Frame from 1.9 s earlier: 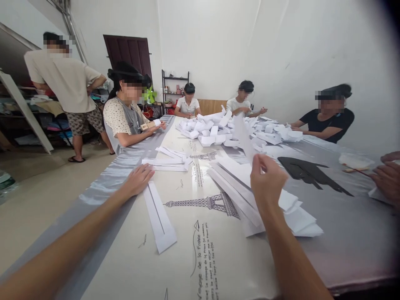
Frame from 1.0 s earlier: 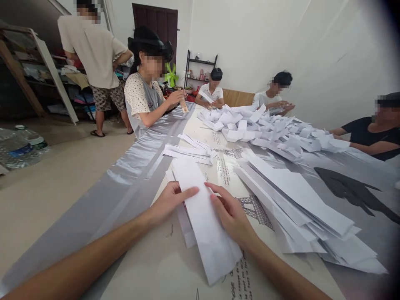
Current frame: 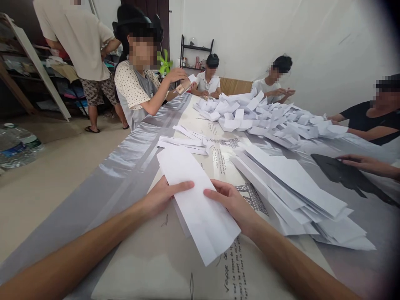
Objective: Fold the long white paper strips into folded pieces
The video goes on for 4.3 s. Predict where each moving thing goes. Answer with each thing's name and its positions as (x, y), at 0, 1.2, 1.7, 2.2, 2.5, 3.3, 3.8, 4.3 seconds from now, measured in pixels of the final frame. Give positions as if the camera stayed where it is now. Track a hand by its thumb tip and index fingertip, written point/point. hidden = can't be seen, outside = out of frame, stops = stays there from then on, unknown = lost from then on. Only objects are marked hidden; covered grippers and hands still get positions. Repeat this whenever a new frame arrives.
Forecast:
long white paper strip: (197, 203) (179, 172) (186, 177) (182, 180) (191, 180) (197, 191) (206, 194) (205, 192)
left hand: (195, 183)/(196, 176) (173, 159)/(171, 154) (185, 170)/(179, 173) (185, 174)/(184, 172) (166, 157)/(165, 168) (172, 161)/(171, 168) (179, 166)/(180, 167) (176, 162)/(177, 165)
right hand: (205, 189)/(197, 183) (217, 185)/(207, 180) (209, 193)/(211, 163) (200, 204)/(199, 172) (205, 199)/(201, 179) (205, 195)/(195, 186) (216, 191)/(218, 194) (219, 192)/(215, 184)

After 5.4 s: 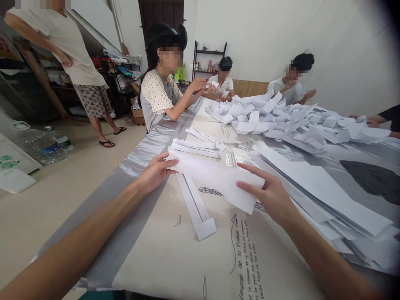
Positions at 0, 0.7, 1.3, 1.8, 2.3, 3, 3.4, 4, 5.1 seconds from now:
long white paper strip: (216, 178) (218, 172) (220, 178) (221, 176) (219, 176) (214, 194) (210, 204) (214, 206) (211, 201)
left hand: (180, 162)/(182, 157) (183, 169)/(183, 169) (182, 171)/(188, 166) (181, 171)/(188, 170) (178, 171)/(182, 174) (187, 199)/(193, 193) (202, 205)/(190, 209) (215, 197)/(216, 206) (206, 191)/(202, 200)
right hand: (240, 182)/(238, 166) (249, 177)/(240, 176) (249, 182)/(251, 194) (254, 182)/(271, 198) (259, 179)/(255, 189) (252, 184)/(248, 164) (245, 177)/(245, 162) (238, 179)/(232, 169) (236, 185)/(232, 188)

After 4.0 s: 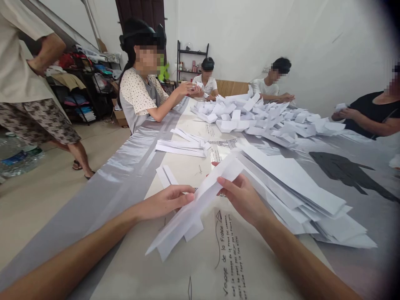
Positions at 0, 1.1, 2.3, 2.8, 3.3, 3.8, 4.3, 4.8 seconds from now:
long white paper strip: (197, 205) (194, 200) (200, 196) (143, 177) (166, 184) (195, 164) (191, 173) (186, 168)
left hand: (197, 196)/(200, 205) (189, 191)/(186, 200) (195, 196)/(198, 187) (167, 179)/(172, 178) (161, 177)/(177, 168) (157, 162)/(154, 141) (151, 169)/(154, 165) (145, 165)/(146, 163)
right hand: (218, 177)/(213, 167) (217, 183)/(215, 186) (221, 174)/(211, 170) (206, 191)/(195, 182) (216, 192)/(211, 184) (241, 177)/(236, 165) (236, 177)/(230, 173) (238, 175)/(233, 174)

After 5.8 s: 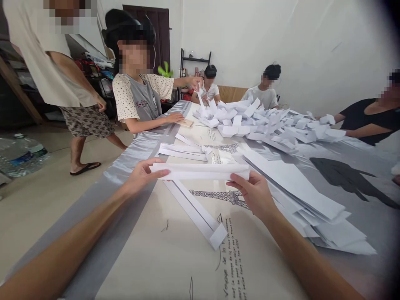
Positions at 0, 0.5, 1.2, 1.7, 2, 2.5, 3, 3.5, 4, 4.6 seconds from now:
long white paper strip: (200, 172) (183, 202) (175, 221) (176, 224) (175, 226) (178, 223) (176, 224) (178, 224) (184, 222) (205, 201)
left hand: (170, 172)/(168, 171) (192, 198)/(188, 200) (192, 215)/(180, 216) (194, 220)/(184, 221) (195, 221)/(187, 222) (197, 218)/(179, 218) unknown
right hand: (233, 174)/(230, 172) (221, 179)/(219, 185) (218, 181)/(211, 183) (216, 183)/(211, 183) (216, 184)/(211, 183) (218, 181)/(213, 181) (219, 181)/(213, 183) (223, 175)/(221, 182) (208, 185)/(209, 199) (206, 186)/(201, 193)

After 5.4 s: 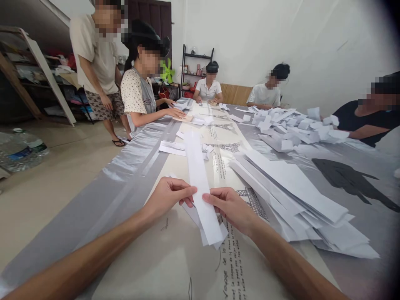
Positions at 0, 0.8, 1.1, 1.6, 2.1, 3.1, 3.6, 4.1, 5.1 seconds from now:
long white paper strip: (202, 189) (192, 187) (185, 187) (181, 184) (188, 190) (176, 181) (171, 178) (184, 188) (179, 200)
left hand: (199, 189)/(195, 198) (196, 186)/(183, 199) (195, 184)/(185, 196) (196, 185)/(191, 187) (185, 170)/(182, 174) (183, 172)/(182, 175) (177, 168)/(176, 170) (178, 167)/(177, 168) (187, 192)/(182, 200)
right hand: (204, 195)/(199, 206) (202, 199)/(202, 209) (201, 200)/(200, 207) (200, 195)/(198, 204) (202, 192)/(199, 202) (206, 188)/(216, 201) (209, 187)/(222, 202) (204, 191)/(219, 204) (210, 195)/(215, 207)

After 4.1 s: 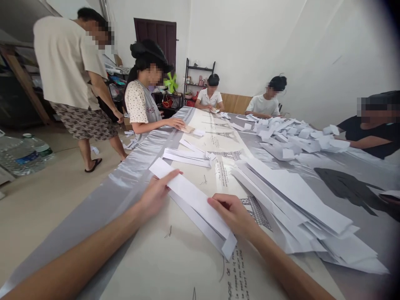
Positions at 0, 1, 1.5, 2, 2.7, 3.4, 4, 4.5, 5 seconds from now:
long white paper strip: (189, 195) (184, 207) (172, 213) (197, 193) (208, 199) (224, 226) (218, 229) (220, 231) (221, 232)
left hand: (183, 174)/(182, 176) (192, 199)/(187, 208) (197, 202)/(189, 212) (171, 189)/(162, 196) (206, 190)/(204, 204) (213, 203)/(207, 220) (201, 186)/(195, 202) stops
right hand: (208, 199)/(223, 212) (214, 202)/(219, 215) (210, 202)/(209, 211) (236, 182)/(236, 191) (236, 177)/(226, 175) (208, 201)/(209, 208) (202, 211)/(203, 212) (203, 209)/(204, 207) (204, 207)/(209, 186)

